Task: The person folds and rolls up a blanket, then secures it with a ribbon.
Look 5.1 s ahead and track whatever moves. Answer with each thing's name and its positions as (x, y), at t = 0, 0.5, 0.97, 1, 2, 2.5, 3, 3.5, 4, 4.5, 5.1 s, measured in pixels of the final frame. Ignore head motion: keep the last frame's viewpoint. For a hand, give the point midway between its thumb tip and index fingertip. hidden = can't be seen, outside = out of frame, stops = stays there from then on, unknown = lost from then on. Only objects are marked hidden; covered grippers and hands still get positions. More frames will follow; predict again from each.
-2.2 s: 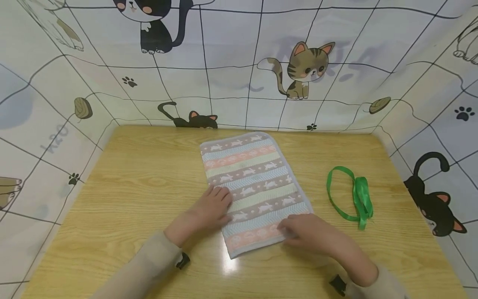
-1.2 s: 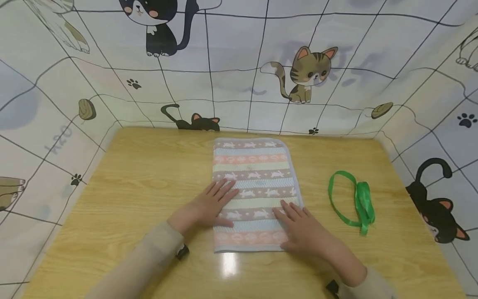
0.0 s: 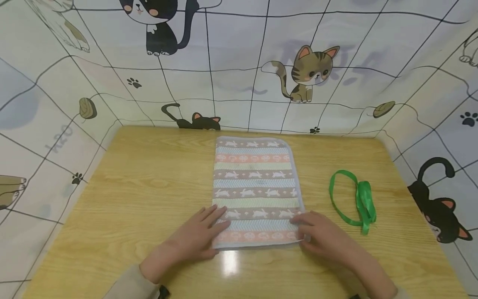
left hand: (227, 238) (227, 239) (226, 233) (225, 233) (213, 225) (213, 223) (213, 226) (215, 216) (216, 216) (214, 220) (213, 223)
right hand: (305, 242) (299, 241) (294, 239) (294, 239) (293, 225) (298, 235) (300, 230) (299, 230) (294, 227) (296, 228) (295, 234)

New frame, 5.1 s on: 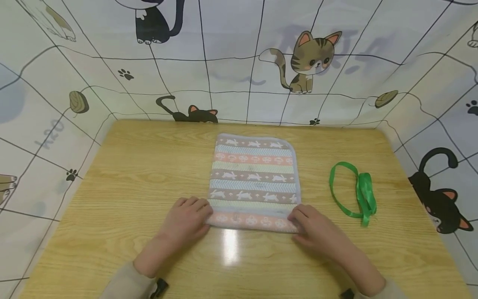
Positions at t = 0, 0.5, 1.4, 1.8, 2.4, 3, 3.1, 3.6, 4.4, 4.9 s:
left hand: (211, 218) (210, 219) (206, 216) (208, 212) (209, 220) (208, 217) (207, 217) (205, 211) (212, 210) (210, 207)
right hand: (294, 228) (296, 226) (294, 211) (296, 211) (295, 220) (297, 216) (297, 215) (297, 200) (294, 209) (295, 205)

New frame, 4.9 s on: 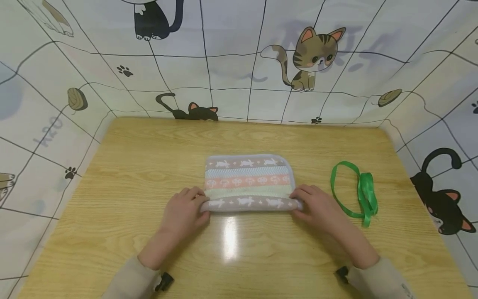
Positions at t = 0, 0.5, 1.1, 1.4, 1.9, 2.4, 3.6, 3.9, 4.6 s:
left hand: (210, 206) (206, 204) (208, 192) (210, 197) (209, 196) (209, 191) (207, 182) (205, 177) (210, 182)
right hand: (295, 205) (293, 202) (292, 192) (290, 196) (292, 197) (292, 194) (290, 186) (292, 183) (288, 205)

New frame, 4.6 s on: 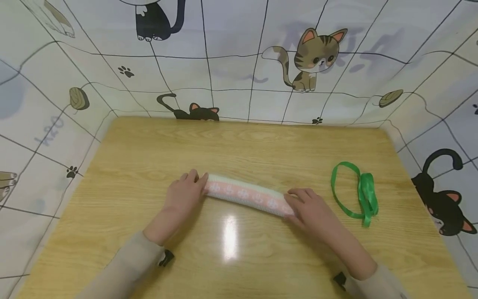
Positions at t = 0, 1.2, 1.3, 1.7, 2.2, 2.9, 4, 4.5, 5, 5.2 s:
pastel striped bunny blanket: (248, 195) (249, 213) (249, 213) (253, 213) (250, 214) (255, 217) stops
green satin ribbon: (363, 193) (363, 193) (363, 193) (363, 193) (363, 193) (360, 198) (323, 203) (310, 202) (300, 196) (296, 187)
left hand: (210, 183) (250, 193) (252, 194) (259, 196) (256, 197) (263, 204) (283, 181) (298, 197) (282, 189) (268, 179)
right hand: (287, 207) (271, 243) (272, 241) (272, 246) (290, 221) (339, 184) (313, 198) (306, 198) (316, 197) (328, 194)

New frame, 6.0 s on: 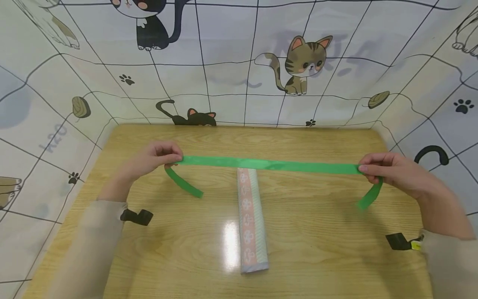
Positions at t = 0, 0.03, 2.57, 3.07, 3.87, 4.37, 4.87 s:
green satin ribbon: (267, 165) (267, 165) (254, 163) (253, 163) (249, 161) stops
left hand: (183, 161) (181, 161) (157, 171) stops

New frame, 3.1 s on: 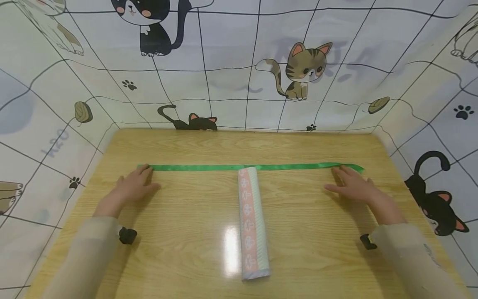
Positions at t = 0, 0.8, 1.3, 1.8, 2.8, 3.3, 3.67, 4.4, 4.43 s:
right hand: (333, 177) (344, 172) (346, 167) (340, 174) (321, 177) (281, 199) (270, 211) (263, 211) (263, 210)

